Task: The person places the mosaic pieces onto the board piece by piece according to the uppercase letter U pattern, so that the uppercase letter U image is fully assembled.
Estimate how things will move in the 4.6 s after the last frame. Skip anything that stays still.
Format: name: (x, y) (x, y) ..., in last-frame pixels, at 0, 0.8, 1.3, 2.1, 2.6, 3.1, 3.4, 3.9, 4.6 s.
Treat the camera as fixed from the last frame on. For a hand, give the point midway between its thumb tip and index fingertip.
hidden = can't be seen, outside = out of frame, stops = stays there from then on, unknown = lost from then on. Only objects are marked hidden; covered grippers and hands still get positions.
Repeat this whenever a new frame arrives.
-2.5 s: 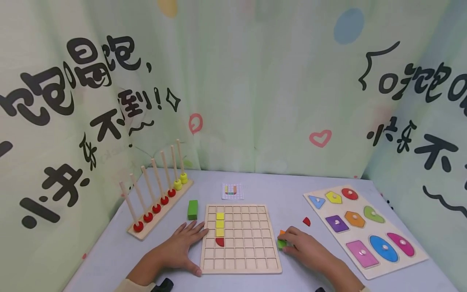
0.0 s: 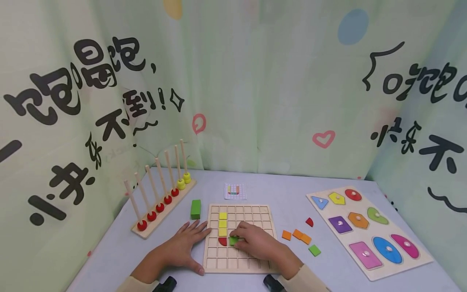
right hand: (238, 239) (236, 240) (237, 240) (260, 240) (277, 242) (295, 243) (304, 244) (311, 247) (315, 251)

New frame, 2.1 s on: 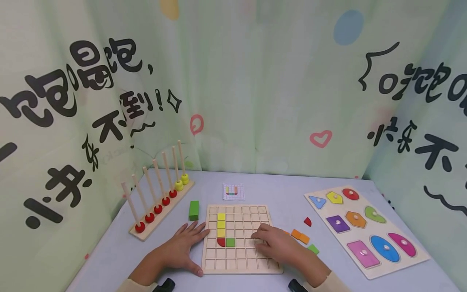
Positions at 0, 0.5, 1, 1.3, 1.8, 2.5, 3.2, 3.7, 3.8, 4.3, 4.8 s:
green square tile: (314, 249) (314, 249) (314, 249) (314, 249) (314, 249) (313, 250) (309, 250) (297, 248) (294, 247) (278, 244) (268, 242)
right hand: (259, 240) (275, 242) (294, 243) (302, 244) (309, 247) (313, 251) (312, 250) (299, 247) (296, 246) (281, 242) (272, 241)

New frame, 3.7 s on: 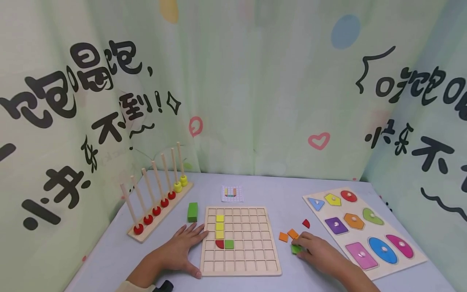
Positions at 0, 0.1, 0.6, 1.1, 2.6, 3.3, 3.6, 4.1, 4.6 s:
green square tile: (296, 249) (293, 248) (277, 246) (267, 244) (243, 243) (239, 244) stops
right hand: (298, 248) (295, 248) (280, 244) (270, 243) (246, 242) (243, 242) stops

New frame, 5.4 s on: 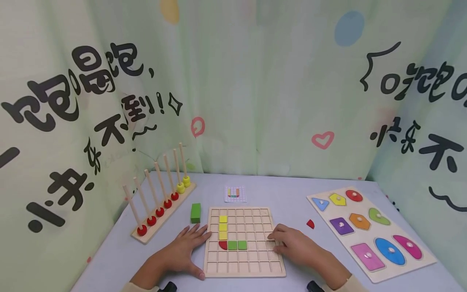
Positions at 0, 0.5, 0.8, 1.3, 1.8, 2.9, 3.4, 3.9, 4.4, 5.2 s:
red quarter-circle tile: (310, 224) (310, 224) (310, 224) (310, 224) (311, 224) (310, 225) (310, 228) (310, 227) (306, 226) (289, 231)
right hand: (275, 242) (295, 235) (302, 234) (311, 229) (312, 225) (310, 227) (310, 229) (311, 229) (306, 228) (290, 231)

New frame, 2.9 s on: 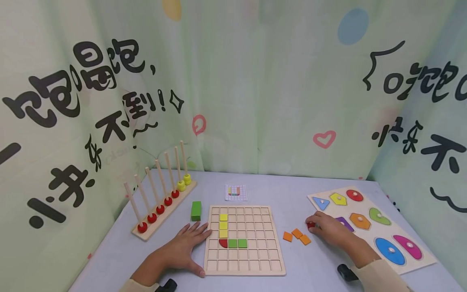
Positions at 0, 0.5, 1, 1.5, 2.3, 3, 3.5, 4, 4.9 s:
red quarter-circle tile: (311, 225) (310, 227) (311, 226) (306, 226) (289, 230) (275, 235) (266, 238) (259, 240) (252, 243)
right hand: (311, 227) (311, 229) (311, 228) (307, 227) (291, 230) (277, 234) (269, 237) (262, 240) (255, 242)

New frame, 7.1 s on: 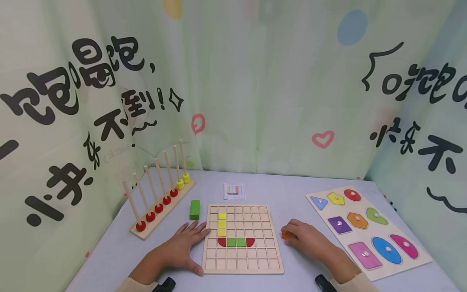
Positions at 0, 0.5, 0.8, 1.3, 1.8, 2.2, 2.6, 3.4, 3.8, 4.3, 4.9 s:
orange square tile: (286, 235) (286, 235) (286, 235) (282, 233) (276, 230) (270, 231) (262, 231) (252, 233) stops
right hand: (288, 235) (289, 234) (289, 234) (285, 231) (279, 230) (273, 228) (265, 229) (256, 230) stops

